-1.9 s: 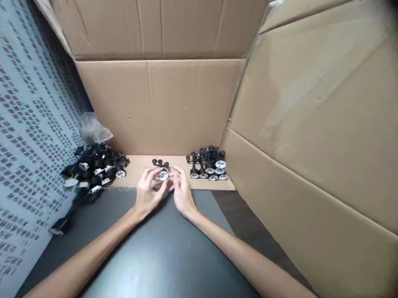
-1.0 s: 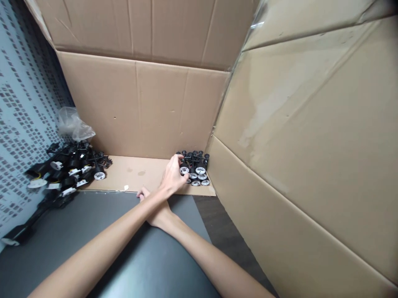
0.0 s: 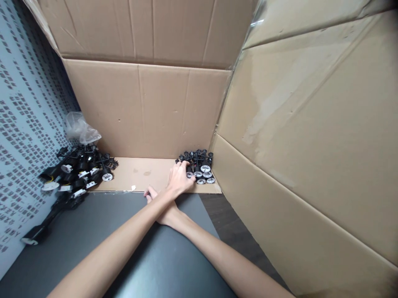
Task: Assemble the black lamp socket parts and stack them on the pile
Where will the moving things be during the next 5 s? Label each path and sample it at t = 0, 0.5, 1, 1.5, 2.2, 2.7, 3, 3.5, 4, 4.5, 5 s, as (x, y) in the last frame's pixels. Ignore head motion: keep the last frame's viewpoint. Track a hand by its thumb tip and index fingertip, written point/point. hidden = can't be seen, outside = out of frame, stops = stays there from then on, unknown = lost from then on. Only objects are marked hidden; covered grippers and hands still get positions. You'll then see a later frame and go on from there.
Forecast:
black three-headed miniature lamp post: (55, 170) (55, 170) (55, 170) (55, 170) (55, 170) (55, 170) (56, 171) (56, 174) (54, 170) (140, 172) (151, 177)
left hand: (192, 176)/(190, 166) (190, 175)/(191, 166) (190, 176)/(191, 167) (171, 166)/(176, 154) (76, 155)/(78, 156) (63, 159)/(63, 158) unknown
right hand: (150, 200)/(144, 199) (149, 200)/(145, 199) (149, 198)/(144, 198) (149, 198)/(145, 196) (150, 198)/(145, 199) (149, 199)/(145, 199) (149, 199)/(146, 200) (149, 199)/(145, 200) (149, 199)/(145, 200) (153, 182)/(149, 183) (155, 181)/(151, 181)

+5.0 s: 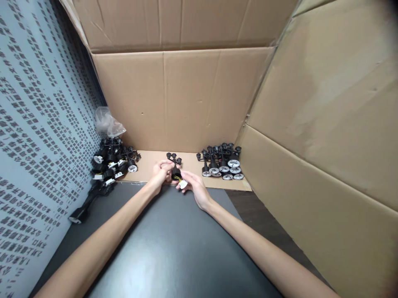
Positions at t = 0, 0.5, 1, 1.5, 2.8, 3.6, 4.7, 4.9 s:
left hand: (177, 163)/(172, 164) (170, 176)/(177, 168) (179, 183)/(180, 161) (184, 180)/(180, 161) (178, 173)/(181, 165) stops
right hand: (181, 173)/(175, 173) (183, 172)/(179, 170) (187, 170)/(185, 168) (181, 176)/(187, 170) (179, 176)/(183, 179) stops

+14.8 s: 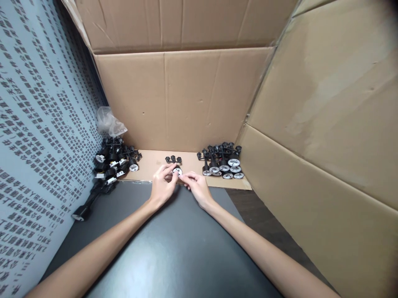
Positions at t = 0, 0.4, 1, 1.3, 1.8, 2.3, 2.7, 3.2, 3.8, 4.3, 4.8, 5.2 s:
right hand: (180, 175)/(181, 181) (179, 175)/(180, 180) (181, 172)/(181, 161) (181, 172)/(178, 163) (182, 171)/(180, 163) (182, 172)/(179, 165) (182, 172)/(179, 168) (182, 172)/(181, 167) (182, 172)/(181, 163) (182, 172)/(181, 164) (182, 173)/(181, 165) (181, 174)/(180, 167)

